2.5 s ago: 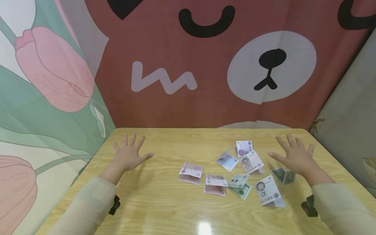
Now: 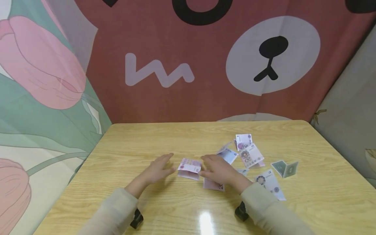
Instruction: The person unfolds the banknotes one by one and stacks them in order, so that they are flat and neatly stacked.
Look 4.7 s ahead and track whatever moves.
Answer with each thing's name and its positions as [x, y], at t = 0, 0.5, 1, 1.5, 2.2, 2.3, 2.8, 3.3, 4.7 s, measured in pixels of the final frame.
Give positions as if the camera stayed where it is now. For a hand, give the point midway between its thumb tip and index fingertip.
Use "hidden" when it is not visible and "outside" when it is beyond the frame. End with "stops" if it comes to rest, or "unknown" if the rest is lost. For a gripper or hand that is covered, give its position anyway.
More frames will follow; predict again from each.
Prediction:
pink 100-yuan banknote: [190, 168] [190, 168] [188, 167] [188, 167] [184, 167] [184, 167] [186, 164] [187, 163] [187, 157]
left hand: [175, 161] [178, 165] [181, 167] [182, 165] [181, 159] [181, 160] [181, 162] [180, 159] [179, 149]
right hand: [202, 165] [197, 171] [197, 171] [197, 169] [192, 168] [192, 169] [195, 168] [199, 162] [201, 155]

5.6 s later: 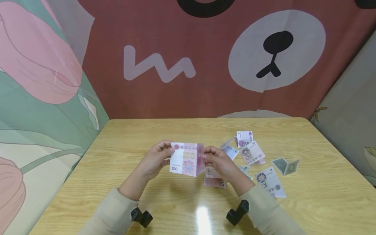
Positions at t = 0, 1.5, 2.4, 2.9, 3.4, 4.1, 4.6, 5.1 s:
pink 100-yuan banknote: [188, 159] [187, 153] [178, 154] [172, 149] [172, 150] [173, 154] stops
left hand: [176, 149] [166, 152] [157, 153] [153, 150] [154, 150] [156, 154] stops
right hand: [204, 155] [210, 153] [202, 153] [194, 148] [193, 148] [194, 153] stops

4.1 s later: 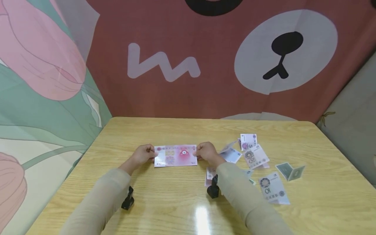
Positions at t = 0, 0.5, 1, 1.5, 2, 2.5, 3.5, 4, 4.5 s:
left hand: [157, 154] [157, 156] [157, 156] [157, 156] [155, 154] [156, 152] [174, 160] [185, 166] [196, 173]
right hand: [196, 154] [196, 156] [197, 157] [197, 157] [198, 154] [203, 151] [217, 158] [224, 161] [226, 164]

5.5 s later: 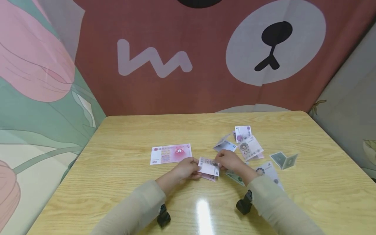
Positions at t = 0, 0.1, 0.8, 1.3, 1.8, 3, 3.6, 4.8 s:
brown 20-yuan banknote: [209, 168] [208, 167] [205, 162] [202, 158] [200, 159] [188, 154] [185, 154] [176, 149]
left hand: [203, 167] [202, 166] [198, 157] [197, 152] [196, 151] [175, 150] [171, 150] [161, 149]
right hand: [217, 160] [217, 159] [212, 155] [211, 150] [208, 150] [212, 155] [210, 153] [198, 146]

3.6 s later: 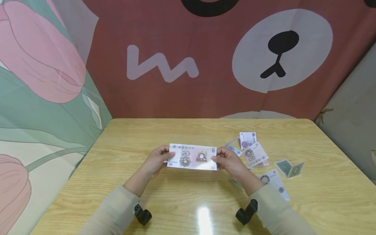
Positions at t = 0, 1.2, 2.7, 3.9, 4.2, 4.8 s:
brown 20-yuan banknote: [192, 157] [182, 152] [179, 153] [178, 154] stops
left hand: [176, 153] [166, 152] [160, 155] [160, 156] [161, 156] [158, 154]
right hand: [215, 158] [203, 150] [195, 154] stops

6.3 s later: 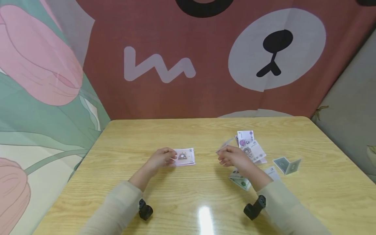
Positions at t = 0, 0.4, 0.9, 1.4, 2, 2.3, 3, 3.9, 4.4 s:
left hand: [176, 155] [184, 156] [193, 158] [201, 161] [211, 166] [215, 169] [228, 173] [238, 166] [239, 160]
right hand: [221, 154] [231, 156] [240, 158] [248, 158] [258, 160] [262, 162] [274, 158] [271, 153] [264, 153]

